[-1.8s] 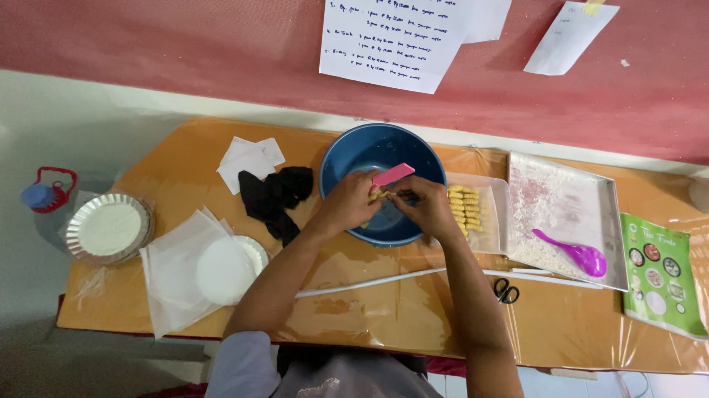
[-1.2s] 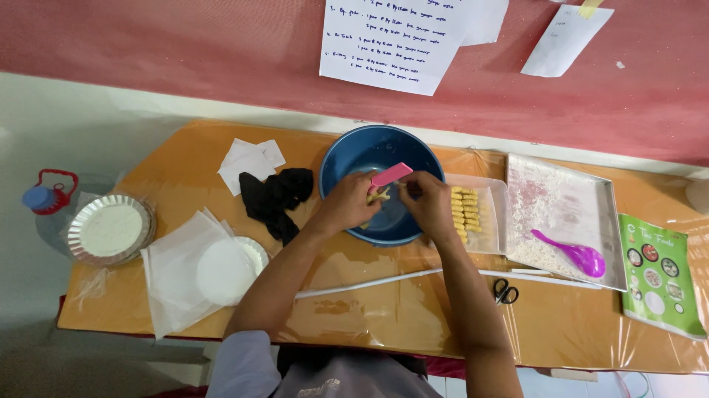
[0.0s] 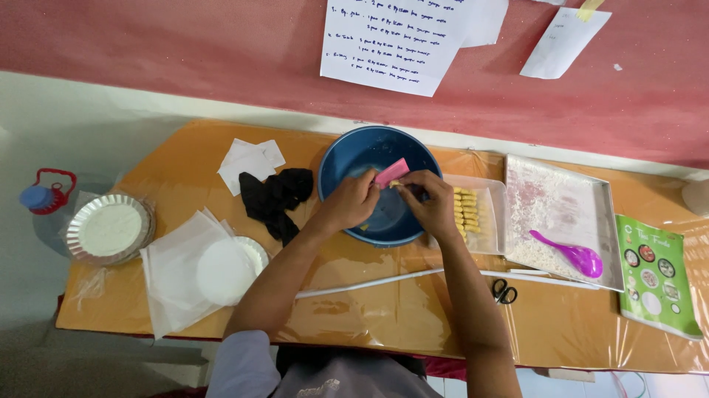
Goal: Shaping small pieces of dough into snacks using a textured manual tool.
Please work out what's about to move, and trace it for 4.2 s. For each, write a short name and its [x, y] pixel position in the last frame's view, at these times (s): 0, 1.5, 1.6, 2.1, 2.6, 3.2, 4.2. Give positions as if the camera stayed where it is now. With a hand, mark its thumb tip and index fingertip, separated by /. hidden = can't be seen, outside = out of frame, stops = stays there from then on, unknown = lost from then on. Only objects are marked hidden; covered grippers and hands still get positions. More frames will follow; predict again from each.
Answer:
pink ridged shaping paddle: [391, 172] [416, 188] [417, 187] [416, 188] [419, 196] stops
small yellow dough piece: [395, 184] [405, 197] [405, 197] [402, 196] [406, 203] stops
left hand: [377, 184]/[378, 184] [393, 204]/[395, 210] [395, 205]/[397, 211] [396, 204]/[397, 201] [399, 195]/[397, 211] [403, 197]/[397, 209] [392, 212]/[397, 196]
right hand: [396, 187]/[400, 181] [403, 201]/[414, 181] [404, 200]/[415, 182] [405, 195]/[401, 196] [403, 203]/[398, 195] [409, 197]/[397, 209] [411, 197]/[401, 221]

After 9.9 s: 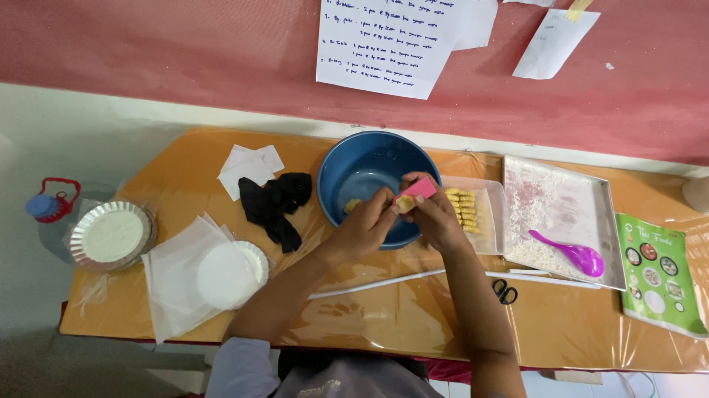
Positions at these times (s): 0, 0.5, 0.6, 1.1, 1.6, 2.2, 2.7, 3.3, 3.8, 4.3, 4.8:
left hand: [394, 203]/[396, 210] [397, 196]/[394, 214] [396, 194]/[393, 213] [399, 196]/[397, 218] [399, 203]/[398, 220] [399, 204]/[401, 223] [401, 205]/[404, 222] [398, 204]/[400, 220] stops
right hand: [416, 195]/[407, 178] [415, 195]/[407, 193] [406, 205]/[407, 193] [404, 200]/[399, 203] [400, 202]/[398, 208] [405, 199]/[401, 217] [409, 195]/[400, 215] [416, 195]/[406, 211] [404, 200]/[416, 197] [414, 193]/[417, 178] [403, 199]/[413, 195]

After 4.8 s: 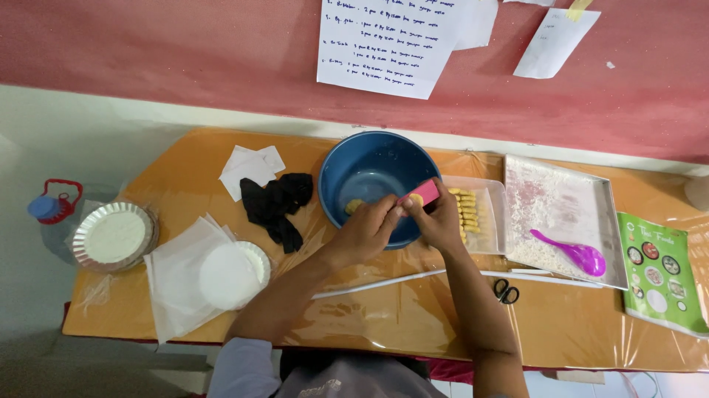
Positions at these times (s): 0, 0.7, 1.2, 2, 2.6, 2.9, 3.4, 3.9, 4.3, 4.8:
pink ridged shaping paddle: [423, 193] [416, 181] [420, 169] [400, 176] [396, 174] [396, 177] [394, 172] [387, 177] stops
small yellow dough piece: [414, 199] [408, 190] [414, 176] [399, 178] [396, 178] [395, 181] [394, 179] [393, 185] stops
left hand: [399, 203]/[402, 217] [395, 191]/[402, 206] [396, 189]/[392, 184] [397, 185]/[392, 181] [394, 181]/[390, 182] [394, 184]/[390, 186] [393, 180]/[389, 179] [398, 185]/[390, 182] [395, 184]/[388, 182] [396, 187]/[383, 177]
right hand: [405, 198]/[415, 194] [411, 197]/[408, 193] [411, 178]/[412, 175] [403, 183]/[397, 185] [402, 186]/[393, 185] [395, 189]/[390, 187] [392, 192]/[392, 187] [397, 194]/[392, 188] stops

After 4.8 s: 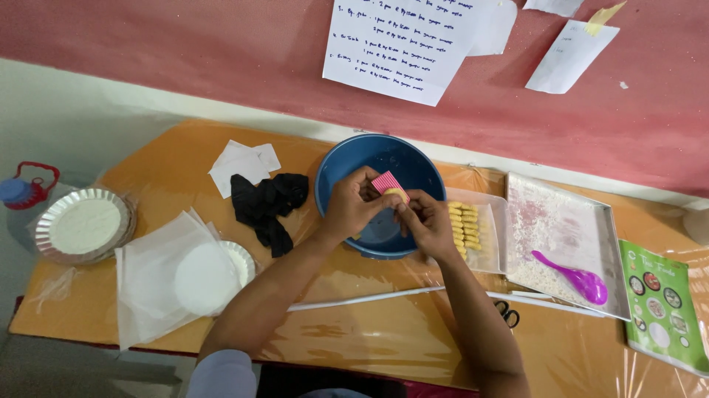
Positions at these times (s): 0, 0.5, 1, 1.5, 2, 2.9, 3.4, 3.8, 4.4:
left hand: [399, 195]/[386, 184] [398, 190]/[384, 191] [396, 195]/[383, 193] [404, 197]/[390, 176] [399, 189]/[392, 190] [391, 184]/[390, 187] stops

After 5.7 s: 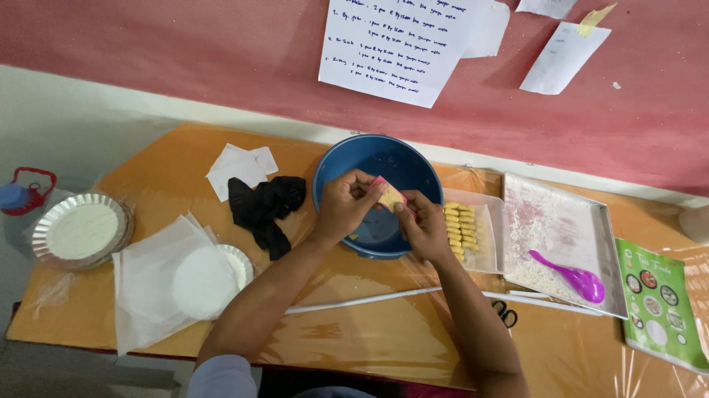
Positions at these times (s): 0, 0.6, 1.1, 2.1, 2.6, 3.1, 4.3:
left hand: [383, 183]/[381, 185] [385, 186]/[382, 182] [386, 184]/[387, 180] [393, 197]/[393, 174] [392, 194]/[393, 177] [391, 192]/[393, 178] [391, 193]/[390, 186]

